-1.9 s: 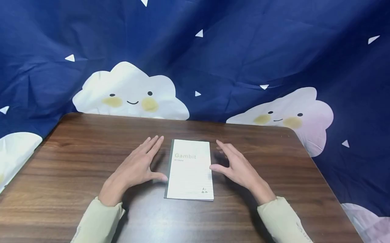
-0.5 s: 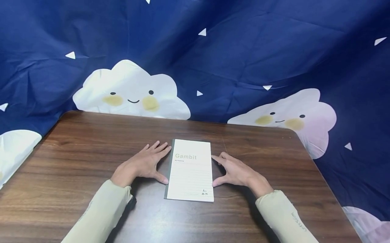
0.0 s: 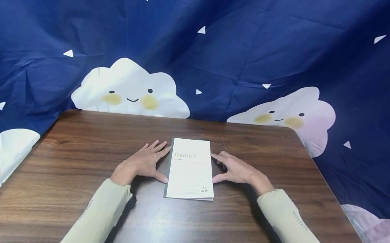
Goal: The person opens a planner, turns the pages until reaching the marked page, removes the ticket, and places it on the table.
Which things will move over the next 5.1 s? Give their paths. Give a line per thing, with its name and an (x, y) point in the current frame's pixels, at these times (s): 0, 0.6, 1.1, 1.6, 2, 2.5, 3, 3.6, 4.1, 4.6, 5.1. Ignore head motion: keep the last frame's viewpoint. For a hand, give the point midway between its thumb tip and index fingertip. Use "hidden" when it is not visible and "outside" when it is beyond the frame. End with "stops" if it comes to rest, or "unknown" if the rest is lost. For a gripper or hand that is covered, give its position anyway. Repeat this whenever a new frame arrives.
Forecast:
right hand: (215, 167) (214, 164) (210, 164) (213, 160) (215, 155) (214, 158) (213, 157) (213, 155) (213, 159) (210, 152) (200, 143)

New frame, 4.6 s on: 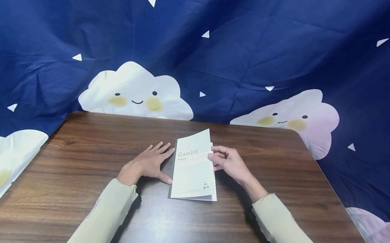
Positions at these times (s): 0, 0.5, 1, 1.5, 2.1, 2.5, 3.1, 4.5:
white Gambit notebook: (193, 167) (190, 166) (189, 169) (187, 171) (176, 168) (175, 167) (173, 166) (171, 167)
right hand: (213, 153) (204, 145) (195, 139) (180, 141) (171, 148) (185, 148) (208, 149) (208, 155)

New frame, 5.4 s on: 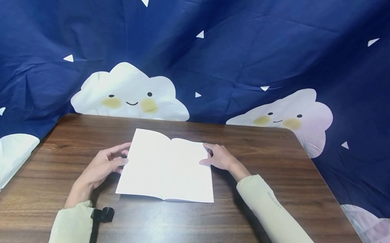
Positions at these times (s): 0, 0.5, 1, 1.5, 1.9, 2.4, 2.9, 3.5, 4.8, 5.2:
right hand: (206, 153) (205, 151) (205, 152) (206, 145) (206, 145) (206, 143) (206, 138) (203, 135) (177, 134) (167, 137)

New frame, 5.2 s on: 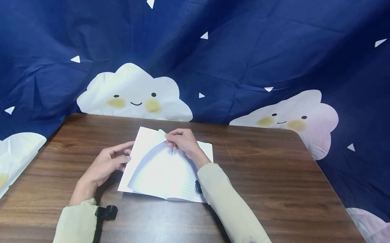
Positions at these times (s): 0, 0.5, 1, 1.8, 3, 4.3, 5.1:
right hand: (170, 137) (160, 138) (154, 145) (168, 144) (203, 147) (206, 139) (200, 133)

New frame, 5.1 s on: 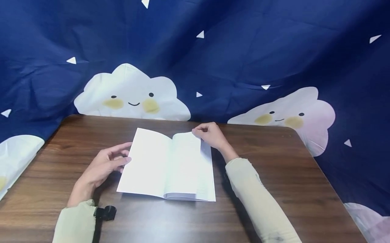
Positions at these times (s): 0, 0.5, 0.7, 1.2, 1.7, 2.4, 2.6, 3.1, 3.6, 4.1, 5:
right hand: (198, 132) (191, 130) (185, 129) (171, 129) (162, 134) (154, 138) (151, 140) (150, 141) (150, 142) (167, 138) (193, 141)

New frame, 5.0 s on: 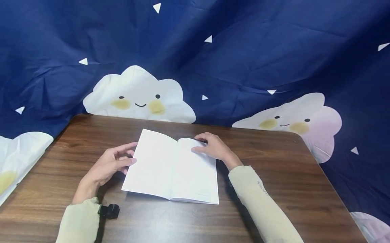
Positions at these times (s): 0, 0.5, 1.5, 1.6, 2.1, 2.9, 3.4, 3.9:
right hand: (198, 143) (202, 148) (203, 144) (204, 143) (205, 140) (206, 136) (198, 130) (187, 130)

